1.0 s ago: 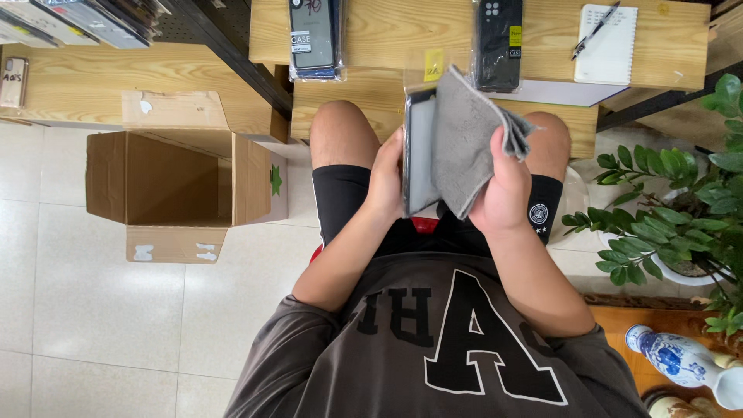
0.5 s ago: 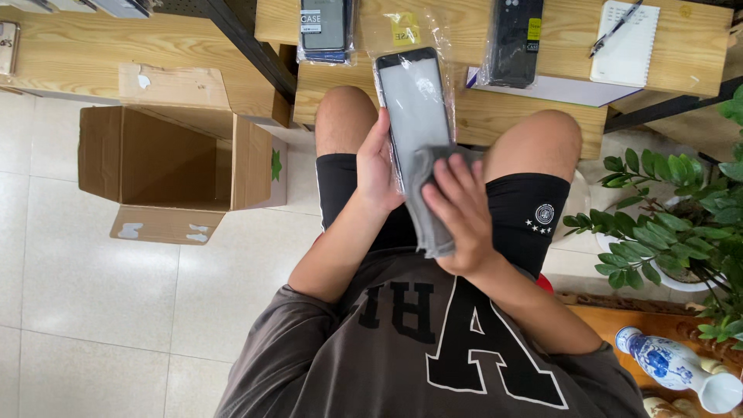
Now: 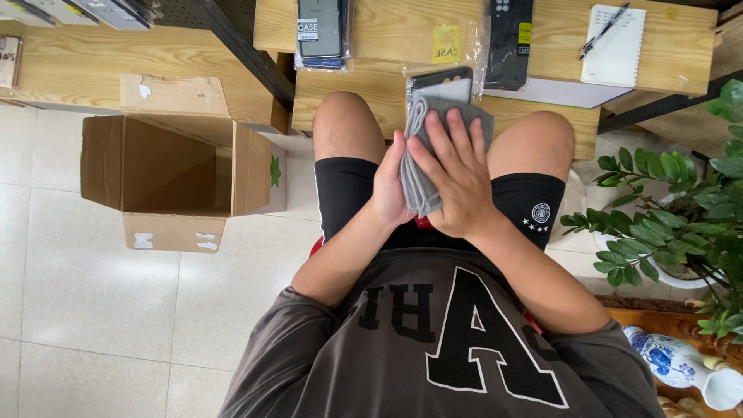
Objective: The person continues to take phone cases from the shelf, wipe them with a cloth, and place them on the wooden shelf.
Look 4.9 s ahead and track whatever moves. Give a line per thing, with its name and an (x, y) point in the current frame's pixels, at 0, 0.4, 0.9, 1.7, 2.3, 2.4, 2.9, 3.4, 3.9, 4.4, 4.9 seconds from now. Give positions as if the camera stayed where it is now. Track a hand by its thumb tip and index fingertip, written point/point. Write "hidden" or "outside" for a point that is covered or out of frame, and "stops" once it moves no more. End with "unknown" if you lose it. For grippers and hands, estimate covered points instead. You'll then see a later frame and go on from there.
black phone case in clear bag with yellow label: (441, 107) (453, 160) (395, 118) (452, 153) (404, 118) (414, 114) (442, 208) (445, 145) (365, 129) (428, 123) (437, 154)
gray cleaning cloth: (439, 153) (475, 104) (456, 179) (515, 80) (410, 194) (419, 184) (452, 129) (537, 94) (432, 177) (442, 148) (500, 124)
left hand: (407, 144)/(433, 117) (441, 156)/(463, 125) (364, 120)/(398, 101) (419, 151)/(439, 124) (347, 131)/(376, 87) (361, 145)/(395, 101) (443, 177)/(462, 140) (410, 143)/(430, 105) (407, 153)/(346, 110) (414, 186)/(428, 129) (430, 166)/(442, 120)
right hand: (424, 186)/(407, 145) (485, 97)/(478, 60) (449, 179)/(453, 164) (529, 70)/(539, 63) (401, 226)/(394, 178) (405, 215)/(397, 169) (455, 147)/(453, 91) (578, 103)/(570, 82) (424, 192)/(427, 145) (425, 195)/(455, 119) (527, 136)/(546, 119)

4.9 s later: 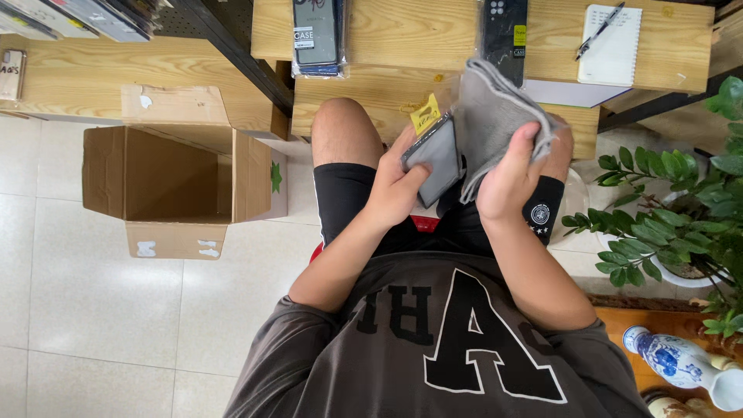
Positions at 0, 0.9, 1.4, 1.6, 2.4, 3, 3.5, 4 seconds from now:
black phone case in clear bag with yellow label: (434, 158) hidden hidden (436, 181) (434, 185) (432, 189) (429, 163) (410, 144)
gray cleaning cloth: (497, 125) (439, 161) (437, 158) (464, 150) (440, 175) (485, 173) (479, 166) (447, 189)
left hand: (427, 169)/(438, 123) (439, 172)/(451, 147) (434, 194)/(452, 184) (443, 193)/(463, 154) (439, 193)/(460, 142) (431, 186)/(426, 113) (420, 146)/(439, 128) (373, 131)/(425, 111)
right hand: (524, 137)/(544, 120) (432, 205)/(434, 148) (437, 165)/(422, 134) (464, 157)/(457, 110) (423, 194)/(404, 160) (497, 165)/(490, 157) (502, 166)/(493, 153) (435, 228)/(441, 179)

